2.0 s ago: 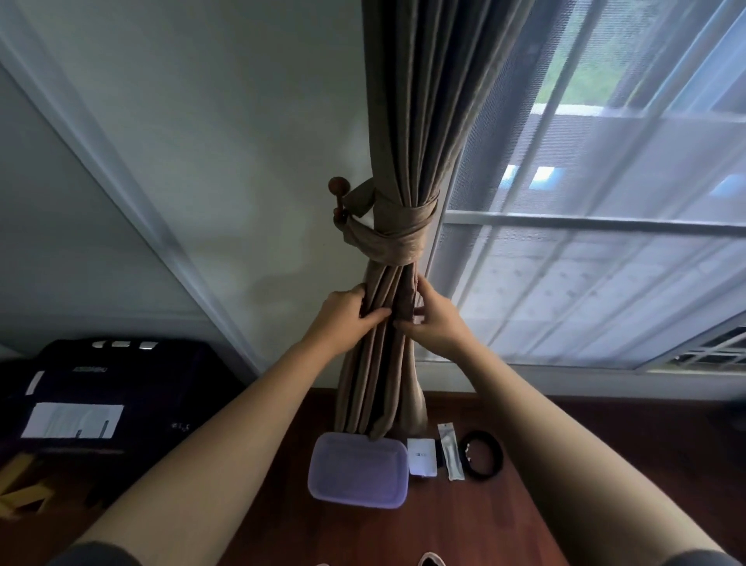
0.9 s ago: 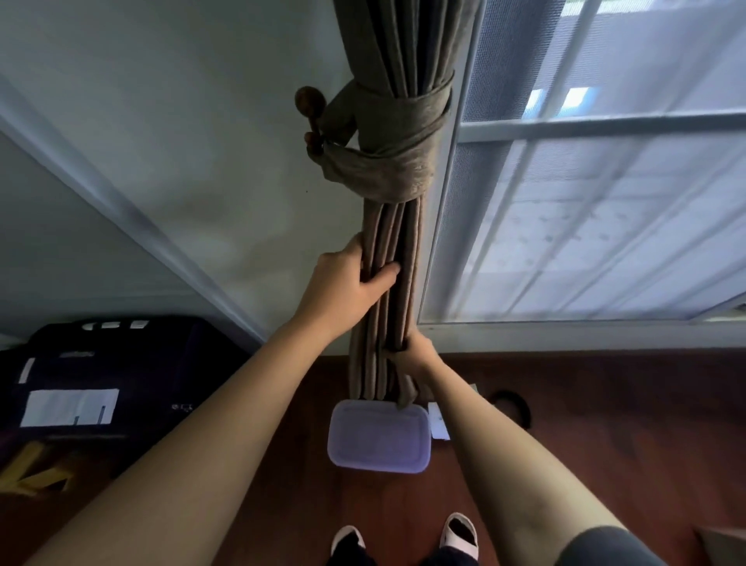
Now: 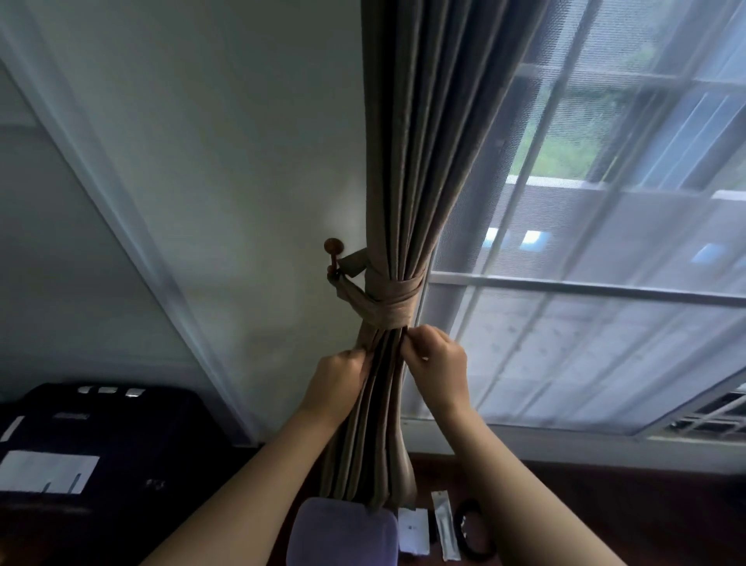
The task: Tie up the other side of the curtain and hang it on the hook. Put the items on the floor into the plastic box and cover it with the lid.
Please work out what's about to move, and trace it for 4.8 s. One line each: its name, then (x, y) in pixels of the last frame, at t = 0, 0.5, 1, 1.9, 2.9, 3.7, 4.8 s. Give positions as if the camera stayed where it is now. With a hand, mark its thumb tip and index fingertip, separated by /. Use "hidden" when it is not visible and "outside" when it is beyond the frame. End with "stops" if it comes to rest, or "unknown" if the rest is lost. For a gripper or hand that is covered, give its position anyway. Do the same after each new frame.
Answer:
brown pleated curtain: (393, 309) (377, 298) (347, 436) stops
translucent purple plastic box: (343, 537) (343, 537) (343, 537) (346, 548) outside outside outside
translucent purple lid: (343, 536) (343, 536) (343, 536) (345, 543) outside outside outside
left hand: (370, 356)/(360, 366) (362, 366)/(349, 358) (327, 513)/(314, 490) (297, 548)/(279, 541) outside outside/(415, 558) outside
right hand: (406, 339)/(407, 340) (388, 360)/(394, 362) (420, 510)/(431, 488) (383, 556)/(398, 557) outside outside outside

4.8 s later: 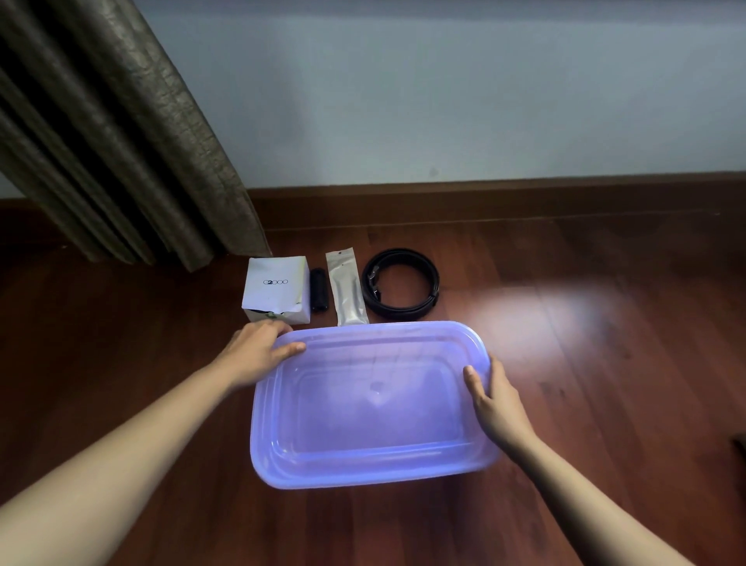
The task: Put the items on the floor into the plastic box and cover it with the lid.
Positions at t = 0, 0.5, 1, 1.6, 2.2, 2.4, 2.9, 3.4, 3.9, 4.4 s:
translucent purple plastic box: (375, 407) (376, 410) (375, 406) (374, 388) (369, 398) (367, 398) (369, 399) (380, 407) (366, 404) (372, 400)
translucent purple lid: (375, 401) (376, 404) (375, 400) (471, 354) (539, 340) (524, 335) stops
coiled black cable: (400, 284) (400, 284) (400, 284) (400, 284) (400, 284) (400, 284) (400, 284) (400, 284) (413, 285) (405, 382)
left hand: (305, 340)/(293, 333) (305, 344)/(291, 336) (307, 337)/(299, 330) (374, 268)/(363, 290) (332, 324)/(329, 319) (332, 329)/(328, 318) (355, 300)/(353, 289) (381, 275)/(361, 280) (379, 280)/(376, 280) (380, 346)/(376, 340)
right hand: (466, 367)/(479, 353) (466, 366)/(479, 352) (472, 365)/(479, 353) (600, 328)/(584, 334) (594, 391)/(599, 412) (572, 391)/(588, 430) (464, 352)/(491, 331) (471, 366)/(469, 357) stops

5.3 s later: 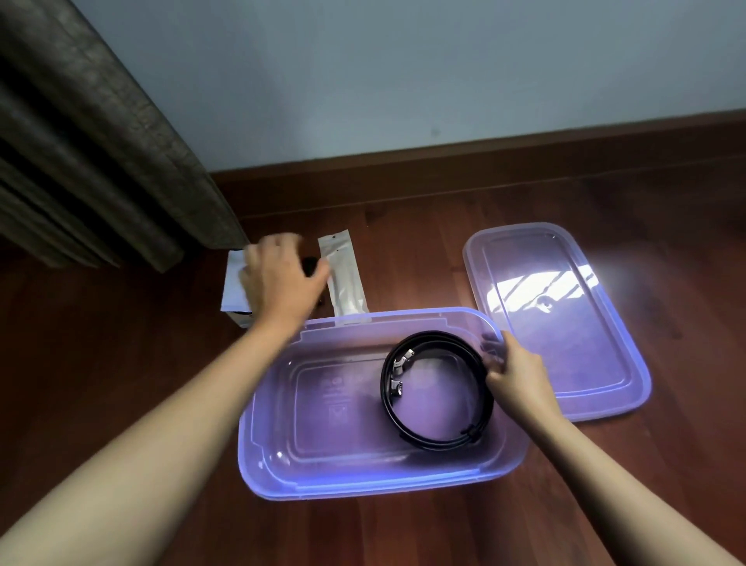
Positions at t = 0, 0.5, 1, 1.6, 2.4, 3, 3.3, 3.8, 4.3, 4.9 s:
small white cardboard box: (247, 286) (261, 278) (336, 358) (322, 382) (317, 386) stops
small black oblong device: (311, 275) (311, 275) (311, 275) (311, 275) (315, 279) (447, 374) (439, 386) stops
long white plastic packet: (344, 277) (344, 277) (344, 277) (344, 277) (344, 277) (344, 277) (344, 277) (344, 272) (403, 310) (393, 384)
left hand: (324, 264)/(290, 250) (280, 275)/(248, 256) (349, 387)/(337, 311) (366, 413)/(316, 346) (324, 282)/(300, 285) (431, 385)/(424, 372) (458, 332)/(430, 343) (364, 294)/(359, 262) (404, 360)/(421, 313) (405, 401)/(399, 346)
right hand: (496, 364)/(485, 345) (494, 365)/(485, 343) (480, 364)/(484, 342) (472, 375)/(483, 342) stops

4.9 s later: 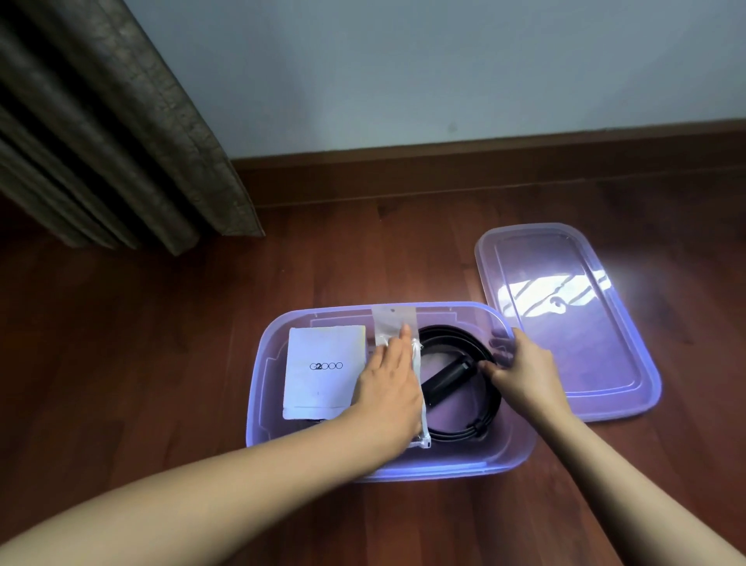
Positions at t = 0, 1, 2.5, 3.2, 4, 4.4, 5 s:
translucent purple lid: (565, 319) (565, 319) (460, 314) (398, 384) stops
long white plastic packet: (401, 375) (385, 385) stops
left hand: (413, 393)/(409, 338) (383, 280)/(378, 260) (266, 223)/(325, 255) (260, 386)/(253, 372) (275, 339)/(284, 382) (274, 342)/(276, 381) (293, 377)/(279, 413)
right hand: (480, 366)/(491, 338) (563, 340)/(600, 330) (559, 300)/(541, 280) (443, 311)/(437, 292) (505, 315)/(493, 356) (511, 316)/(494, 344) (495, 374)/(502, 394)

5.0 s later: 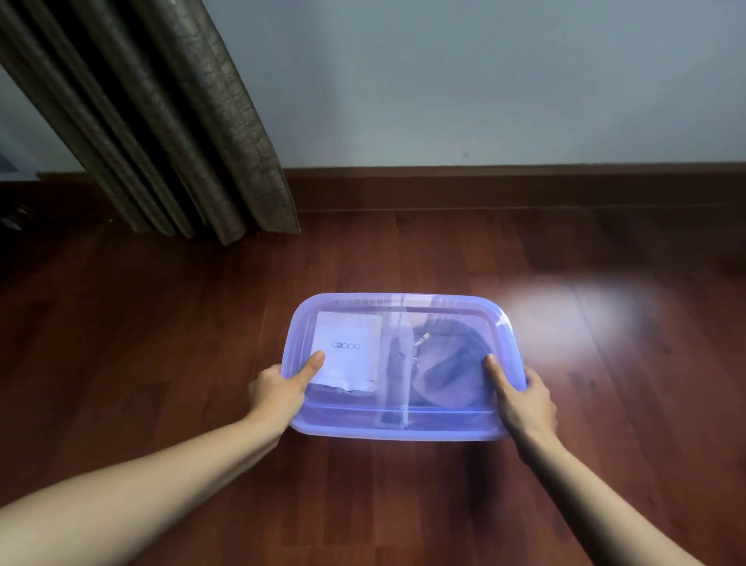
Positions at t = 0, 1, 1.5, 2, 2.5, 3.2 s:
translucent purple plastic box: (403, 370) outside (7, 294) (11, 293) (47, 245) (62, 225)
translucent purple lid: (403, 365) outside (26, 296) (28, 295) (68, 249) (87, 228)
left hand: (320, 350)/(305, 382) outside outside outside (4, 278)/(3, 278) outside/(2, 268)
right hand: (492, 356)/(497, 378) (92, 244)/(132, 260) (79, 273)/(109, 252) (79, 312)/(72, 263) (89, 279)/(102, 242) (92, 258)/(109, 224)

